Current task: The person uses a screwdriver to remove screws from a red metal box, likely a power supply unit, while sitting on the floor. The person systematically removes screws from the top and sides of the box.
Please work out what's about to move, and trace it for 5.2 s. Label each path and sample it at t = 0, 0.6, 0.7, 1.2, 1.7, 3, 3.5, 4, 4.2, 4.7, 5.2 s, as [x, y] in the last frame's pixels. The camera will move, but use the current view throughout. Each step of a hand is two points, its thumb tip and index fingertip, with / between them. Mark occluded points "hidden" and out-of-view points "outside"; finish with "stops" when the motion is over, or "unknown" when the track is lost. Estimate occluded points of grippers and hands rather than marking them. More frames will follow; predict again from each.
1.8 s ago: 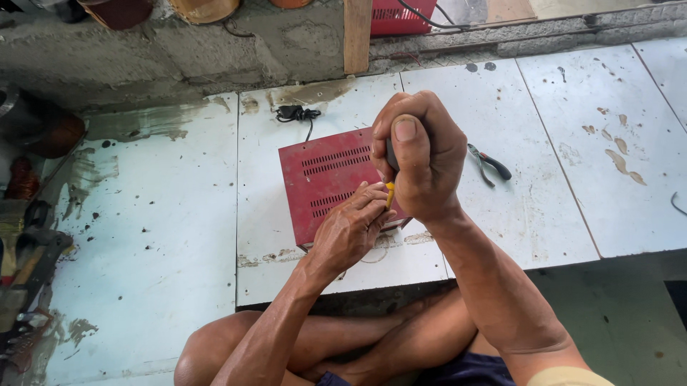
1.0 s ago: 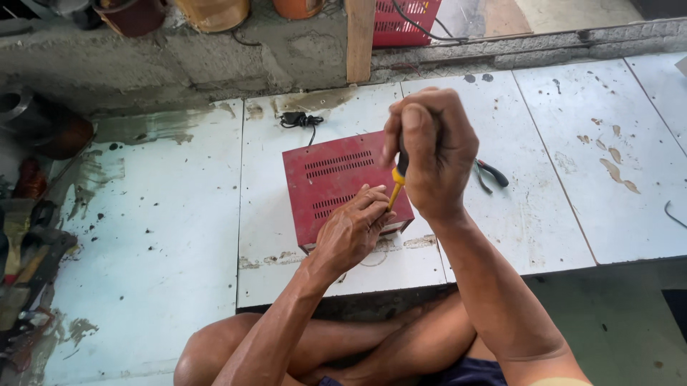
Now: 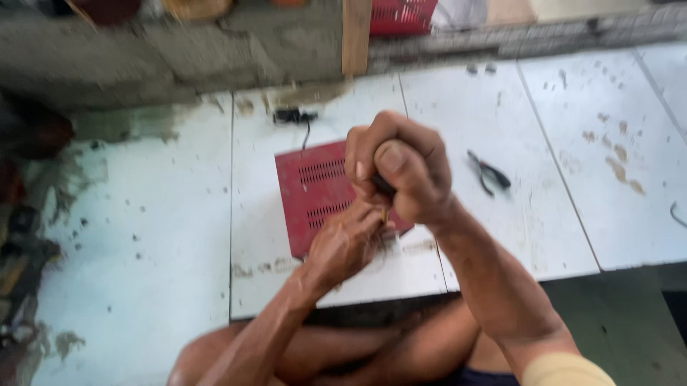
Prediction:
yellow and gray screwdriver: [383, 190] [408, 188] [404, 182] [414, 191] [428, 193] [409, 197] [372, 197] [380, 198] [418, 194] [421, 211] [445, 167]
red vented metal box: [333, 196] [346, 195] [346, 194] [339, 193] [336, 193] [341, 189] [343, 190] [341, 202] [354, 204] [345, 214] [347, 203]
left hand: [387, 227]/[382, 224] [330, 177]/[303, 147] [330, 176]/[302, 147] [326, 177]/[276, 142] [325, 179]/[281, 145] [312, 167]/[286, 137] [308, 165]/[280, 135] [302, 171]/[288, 151] [304, 179]/[283, 158] [391, 229]/[396, 220] [401, 230]/[406, 225]
right hand: [381, 149]/[358, 173] [435, 120]/[417, 129] [399, 124]/[405, 131] [428, 212]/[435, 188] [443, 197]/[449, 188] [448, 190]/[455, 205] [406, 175]/[445, 175] [334, 196]/[365, 126] [376, 167]/[422, 117] [411, 175]/[408, 135] [431, 138]/[425, 124]

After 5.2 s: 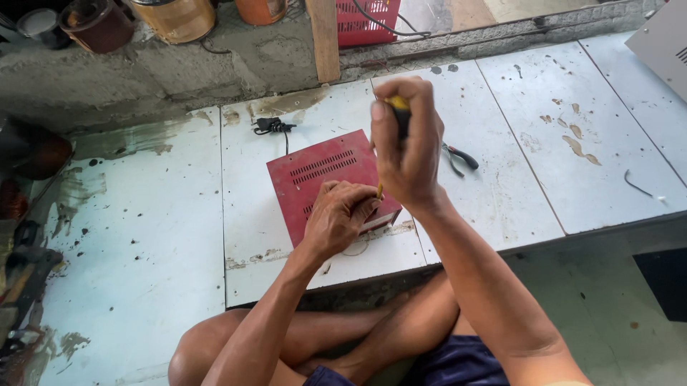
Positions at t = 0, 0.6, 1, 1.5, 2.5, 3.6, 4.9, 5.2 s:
yellow and gray screwdriver: [395, 131] [398, 154] [384, 169] [383, 151] [381, 153] [367, 173] [388, 179] [391, 180]
red vented metal box: [328, 183] [334, 179] [328, 183] [329, 181] [329, 181] [342, 203] [335, 199] [335, 199]
left hand: [378, 203]/[382, 200] [379, 203]/[382, 206] [380, 205]/[380, 205] [379, 206]/[380, 202] [378, 208]/[379, 205] [340, 159]/[327, 149] [383, 231]/[382, 230] [387, 233]/[381, 227]
right hand: [381, 107]/[376, 97] [419, 100]/[388, 135] [391, 104]/[370, 146] [395, 85]/[371, 68] [401, 107]/[382, 81] [352, 133]/[353, 107] [422, 137]/[379, 117] [433, 147]/[376, 120]

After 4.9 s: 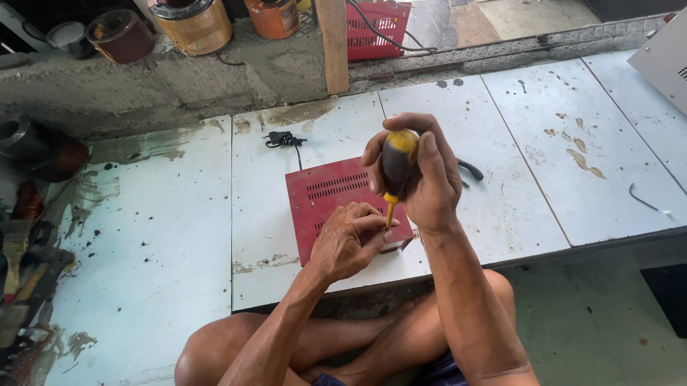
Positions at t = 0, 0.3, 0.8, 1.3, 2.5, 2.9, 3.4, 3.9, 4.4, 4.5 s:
yellow and gray screwdriver: [396, 180] [398, 182] [404, 172] [399, 177] [381, 175] [424, 152] [412, 163] [403, 163] [407, 163] [411, 163]
left hand: [389, 235]/[388, 234] [393, 236]/[387, 230] [386, 234]/[390, 230] [391, 233]/[387, 235] [385, 241]/[382, 238] [387, 235]/[385, 231] [215, 228]/[212, 218] [128, 268]/[114, 266] [290, 211]/[272, 195] [302, 206]/[283, 194]
right hand: [429, 140]/[388, 121] [439, 150]/[385, 125] [393, 178]/[365, 176] [395, 190]/[384, 170] [380, 197]/[375, 176] [412, 177]/[411, 146] [401, 171]/[403, 158] [390, 174]/[393, 159] [397, 171]/[399, 155] [402, 171]/[405, 154]

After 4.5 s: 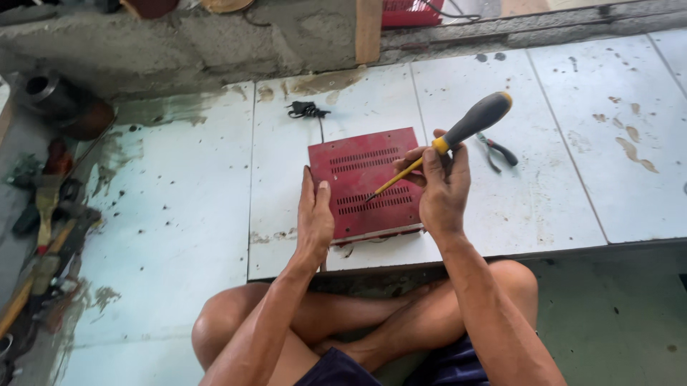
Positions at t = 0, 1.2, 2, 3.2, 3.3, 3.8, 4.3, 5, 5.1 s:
yellow and gray screwdriver: [444, 143] [391, 164] [366, 175] [346, 162] [331, 168] [327, 170] [322, 172] [344, 155] [350, 163]
red vented metal box: [367, 186] [386, 178] [392, 171] [397, 169] [400, 171] [384, 159] [386, 167] [401, 183] [400, 180]
left hand: [323, 183]/[304, 170] [346, 176]/[324, 157] [375, 213]/[380, 209] [354, 217]/[361, 202] [366, 223]/[350, 221] [368, 228]/[358, 196] [368, 227]/[354, 203] [352, 223]/[356, 225] [355, 226]/[358, 223]
right hand: [434, 151]/[438, 133] [372, 187]/[372, 160] [357, 200]/[367, 176] [317, 151]/[319, 171] [323, 131]/[317, 146] [323, 129]/[323, 150] [323, 136]/[310, 166] [313, 150]/[312, 125] [324, 175]/[313, 171]

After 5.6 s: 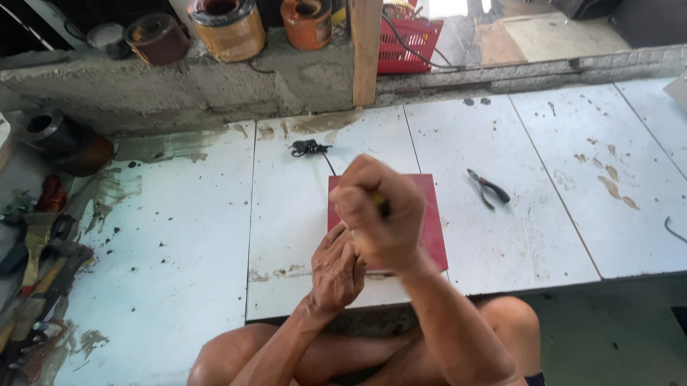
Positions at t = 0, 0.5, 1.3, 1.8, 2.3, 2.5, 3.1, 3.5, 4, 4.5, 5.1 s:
yellow and gray screwdriver: [375, 206] [362, 247] [368, 223] [358, 222] [348, 222] [344, 222] [359, 222] [346, 230] [343, 230] [352, 228] [347, 226]
red vented metal box: [413, 222] [412, 223] [410, 225] [410, 220] [383, 214] [409, 224] [409, 225] [414, 230] [376, 245] [380, 239] [374, 235]
left hand: [365, 257]/[364, 251] [367, 254]/[360, 255] [363, 246]/[366, 243] [358, 258]/[355, 263] [365, 256]/[365, 251] [365, 253]/[362, 243] [364, 251]/[365, 249] [363, 252]/[363, 246] [378, 253]/[367, 236] stops
right hand: [332, 187]/[336, 205] [358, 211]/[339, 224] [334, 207]/[311, 213] [338, 222]/[323, 244] [359, 251]/[335, 273] [353, 182]/[318, 179] [314, 214]/[315, 223] [328, 198]/[321, 174] [345, 209]/[319, 187] [362, 205]/[333, 180] [351, 199]/[321, 178]

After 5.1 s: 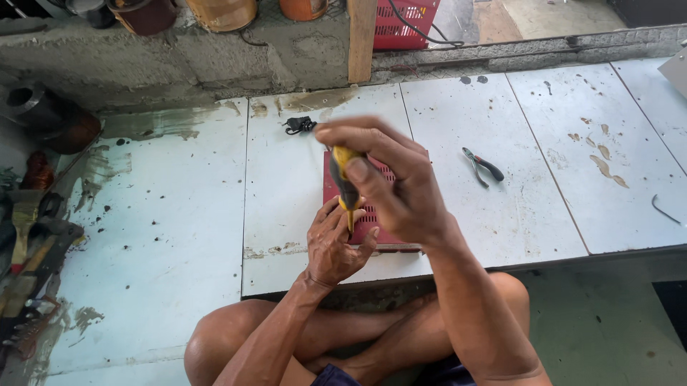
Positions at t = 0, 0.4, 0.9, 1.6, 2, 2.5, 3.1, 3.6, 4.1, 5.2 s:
yellow and gray screwdriver: [347, 190] [347, 191] [349, 192] [363, 176] [360, 171] [363, 177] [387, 117] [359, 135] [353, 136] [438, 144]
red vented metal box: [372, 206] [375, 207] [376, 207] [384, 202] [384, 202] [384, 202] [384, 202] [384, 202] [395, 200] [382, 195]
left hand: [375, 227]/[367, 213] [376, 228]/[365, 213] [375, 227]/[364, 217] [363, 225]/[368, 221] [358, 228]/[353, 228] [351, 241]/[357, 229] [352, 236]/[352, 236] [285, 217]/[281, 214] [103, 264]/[59, 269] [304, 193]/[308, 178]
right hand: [352, 161]/[321, 141] [357, 162]/[320, 146] [370, 169]/[330, 151] [404, 150]/[340, 138] [337, 213]/[331, 185] [348, 212]/[338, 205] [381, 154]/[367, 144] [363, 166]/[357, 167] [362, 168]/[356, 163] [423, 174]/[413, 165]

